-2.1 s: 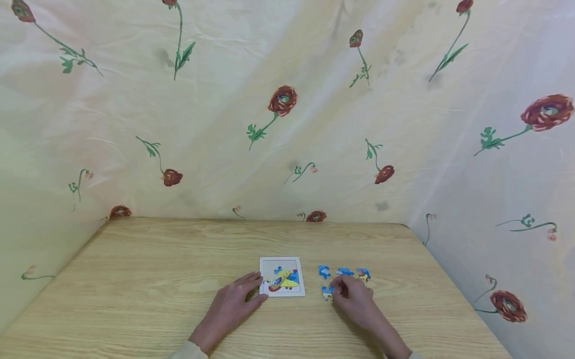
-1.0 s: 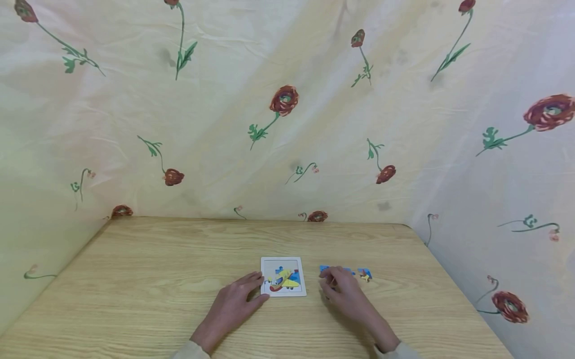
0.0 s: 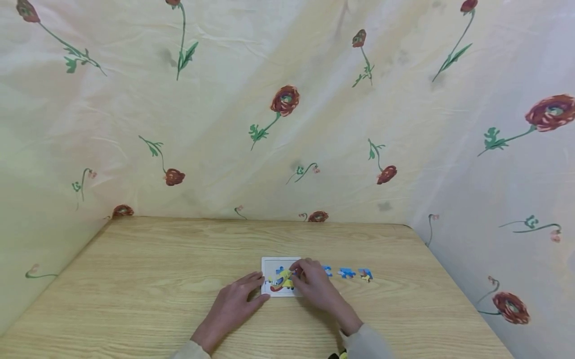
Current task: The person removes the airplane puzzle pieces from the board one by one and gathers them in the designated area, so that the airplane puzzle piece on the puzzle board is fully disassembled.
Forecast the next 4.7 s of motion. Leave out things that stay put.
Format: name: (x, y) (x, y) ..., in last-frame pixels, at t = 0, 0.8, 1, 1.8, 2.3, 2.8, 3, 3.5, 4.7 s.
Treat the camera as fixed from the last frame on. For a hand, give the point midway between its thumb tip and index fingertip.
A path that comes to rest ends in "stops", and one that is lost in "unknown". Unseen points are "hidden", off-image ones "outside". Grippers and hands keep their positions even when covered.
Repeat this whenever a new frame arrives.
yellow and blue puzzle piece: (283, 274) (283, 274) (282, 271) (283, 270) (282, 269) (282, 269) (284, 268) (298, 270) (336, 280)
right hand: (300, 274) (291, 272) (291, 272) (290, 270) (289, 269) (291, 268) (293, 267) (308, 270) (345, 279)

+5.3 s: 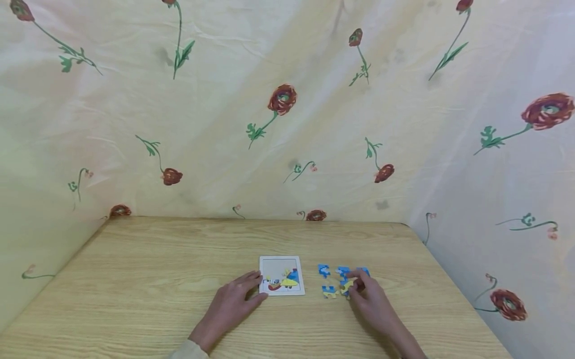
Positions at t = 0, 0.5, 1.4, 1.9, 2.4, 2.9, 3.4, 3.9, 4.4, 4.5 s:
right hand: (357, 283) (362, 286) (360, 289) (361, 285) (341, 280) (321, 276) (308, 274) (304, 274) stops

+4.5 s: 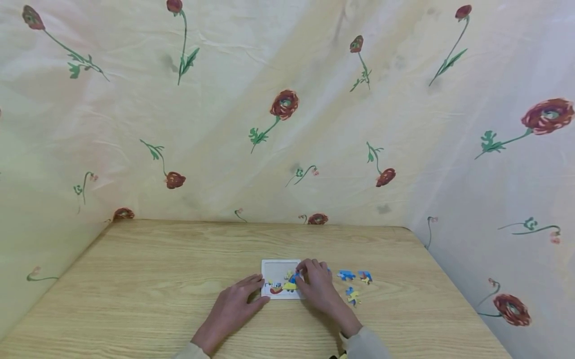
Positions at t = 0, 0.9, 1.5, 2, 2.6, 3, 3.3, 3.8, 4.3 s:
blue puzzle piece with yellow tab and red spot: (294, 278) (294, 276) (294, 276) (299, 276) (318, 278) (330, 282) (337, 284) (349, 288) (360, 290)
right hand: (305, 275) (305, 275) (305, 273) (313, 273) (330, 277) (341, 280) (348, 281) (360, 283) (375, 287)

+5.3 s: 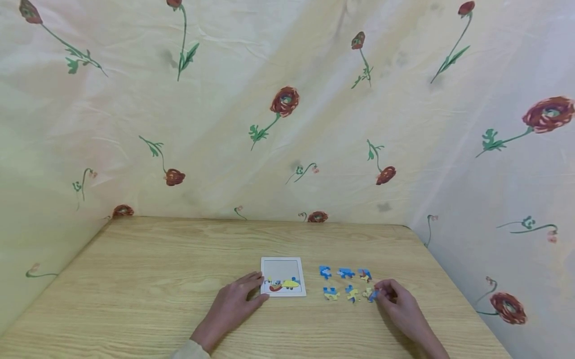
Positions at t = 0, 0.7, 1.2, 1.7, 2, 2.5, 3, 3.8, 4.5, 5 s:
right hand: (386, 291) (384, 294) (384, 295) (385, 296) (385, 292) (369, 285) (342, 282) (310, 281) (289, 284) (284, 286)

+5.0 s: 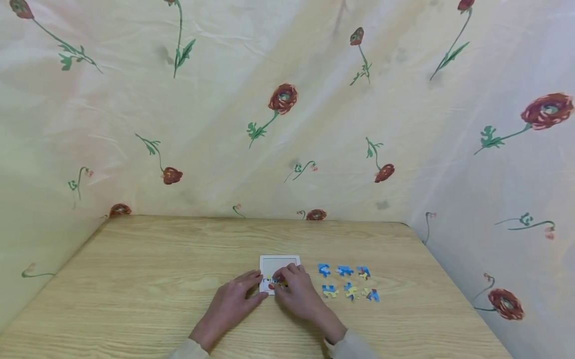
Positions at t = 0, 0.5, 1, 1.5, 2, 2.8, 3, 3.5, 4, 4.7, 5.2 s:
white and red corner puzzle piece: (270, 285) (269, 284) (269, 284) (267, 284) (267, 284) (267, 283) (268, 282) (288, 287) (307, 295) (327, 306) (336, 317)
right hand: (283, 284) (282, 284) (281, 284) (281, 284) (280, 284) (280, 278) (282, 277) (301, 282) (319, 291) (341, 302) (349, 312)

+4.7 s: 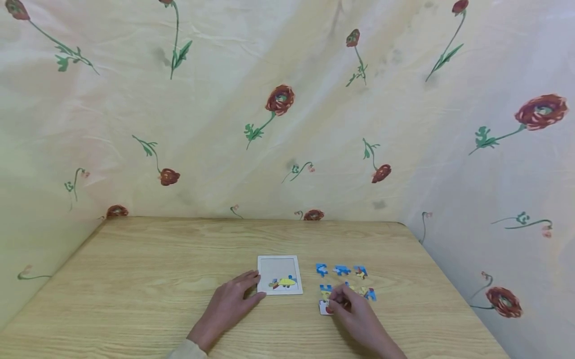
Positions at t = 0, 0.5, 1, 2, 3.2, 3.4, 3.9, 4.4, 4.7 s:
white and red corner puzzle piece: (325, 306) (334, 317) (337, 323) (336, 325) (335, 330) (335, 330) (335, 330) hidden hidden
right hand: (338, 302) (346, 312) (351, 319) (348, 316) (316, 289) (309, 289) (297, 288) stops

